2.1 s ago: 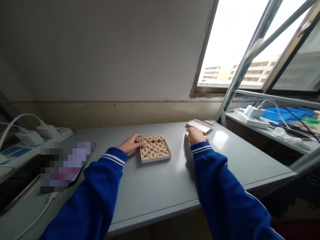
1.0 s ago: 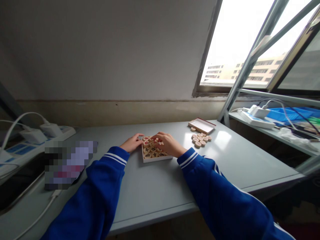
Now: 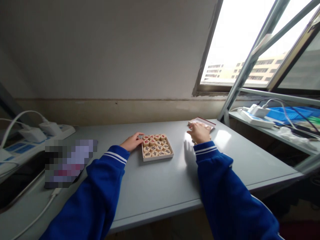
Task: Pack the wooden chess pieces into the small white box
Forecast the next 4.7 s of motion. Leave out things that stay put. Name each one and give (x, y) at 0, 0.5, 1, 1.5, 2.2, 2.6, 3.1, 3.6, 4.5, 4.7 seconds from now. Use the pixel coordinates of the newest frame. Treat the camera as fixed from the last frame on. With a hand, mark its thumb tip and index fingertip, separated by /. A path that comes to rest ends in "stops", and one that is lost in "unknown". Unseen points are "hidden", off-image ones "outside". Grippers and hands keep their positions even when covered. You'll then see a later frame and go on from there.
round wooden chess piece: hidden (179, 133) (160, 139) (161, 139) (158, 141) stops
round wooden chess piece: hidden hidden hidden hidden hidden (178, 132) (164, 138) stops
right hand: (187, 132)/(188, 130) (179, 133)/(181, 133) (159, 143)/(160, 138) (161, 142)/(161, 139) (192, 131)/(191, 132) (178, 133)/(177, 130) (165, 142)/(164, 138) (164, 142)/(167, 139) (187, 136)/(189, 133) (182, 137)/(180, 131)

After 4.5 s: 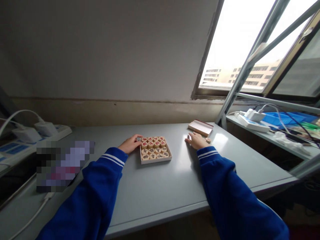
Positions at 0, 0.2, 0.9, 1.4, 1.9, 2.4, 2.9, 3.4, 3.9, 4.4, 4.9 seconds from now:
round wooden chess piece: hidden (179, 139) (172, 141) (147, 147) (143, 146) stops
round wooden chess piece: hidden hidden hidden (180, 141) (180, 140) (151, 147) stops
round wooden chess piece: hidden hidden hidden hidden hidden hidden (196, 146) (196, 144) (193, 147) (160, 142) (159, 144)
left hand: (142, 142)/(143, 137) (142, 141)/(143, 137) (143, 140)/(141, 136) (146, 146)/(140, 136) (146, 147)/(141, 136) (143, 146)/(141, 136) (141, 148)/(142, 137) (143, 147)/(138, 140) (143, 148)/(138, 156) (143, 143)/(139, 152) (142, 143)/(139, 152)
right hand: (185, 139)/(188, 136) (180, 140)/(178, 134) (172, 140)/(174, 139) (147, 151)/(148, 144) (179, 140)/(178, 140) (152, 151)/(150, 147) (163, 145)/(161, 140) (195, 146)/(194, 142) (192, 147)/(195, 148) (158, 146)/(158, 141) (158, 146)/(160, 145)

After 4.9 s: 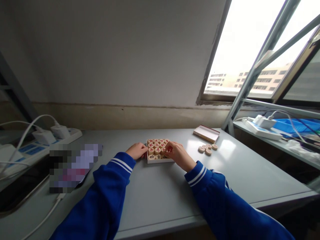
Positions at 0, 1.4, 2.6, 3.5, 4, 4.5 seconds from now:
round wooden chess piece: hidden hidden (187, 146) (151, 156) stops
round wooden chess piece: hidden hidden hidden hidden (181, 151) (158, 154)
left hand: (148, 148)/(145, 157) (149, 148)/(145, 156) (149, 147)/(145, 156) (155, 151)/(145, 160) (155, 152)/(146, 160) (151, 150)/(144, 158)
right hand: (163, 151)/(166, 151) (171, 152)/(171, 146) (189, 150)/(184, 145) (173, 144)/(172, 141) (180, 150)/(181, 150) (158, 156)/(158, 151)

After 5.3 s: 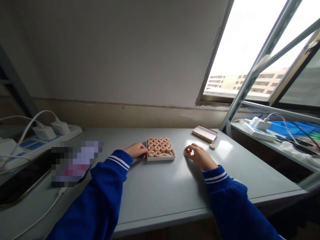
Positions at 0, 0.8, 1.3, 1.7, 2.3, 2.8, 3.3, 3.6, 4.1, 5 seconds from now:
printed box lid: (205, 134) (205, 134) (205, 134) (205, 134) (205, 134) (200, 137) (163, 143) (159, 148) stops
round wooden chess piece: (188, 153) (164, 153) (164, 153) (164, 153) (164, 153) (164, 153) hidden hidden hidden hidden
round wooden chess piece: (213, 146) (213, 146) (195, 151) (171, 152) (170, 153) (170, 153) hidden hidden hidden hidden
left hand: (148, 152)/(143, 158) (148, 151)/(144, 159) (149, 151)/(145, 158) (149, 151)/(145, 159) (149, 151)/(145, 159) (150, 145)/(144, 156) (147, 135)/(147, 151) (153, 145)/(146, 149) (152, 143)/(146, 145) (149, 138)/(146, 140)
right hand: (185, 152)/(185, 152) (189, 146)/(187, 142) (194, 150)/(193, 146) (170, 155)/(171, 150) (180, 146)/(179, 140) (204, 138)/(201, 139) (168, 129)/(167, 128) (160, 133)/(159, 131) (160, 132)/(158, 133) (168, 132)/(166, 130)

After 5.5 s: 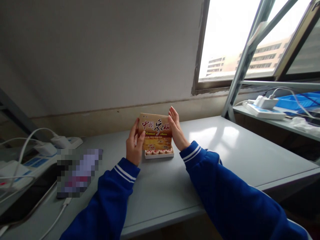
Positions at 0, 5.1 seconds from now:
printed box lid: (155, 132) (130, 137)
left hand: (145, 133)/(138, 119) (145, 136)/(148, 139)

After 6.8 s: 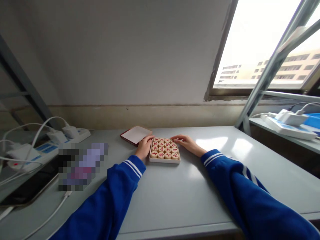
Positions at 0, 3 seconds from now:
left hand: (150, 139)/(155, 136) (161, 137)/(164, 130)
right hand: (174, 139)/(171, 138) (186, 143)/(190, 142)

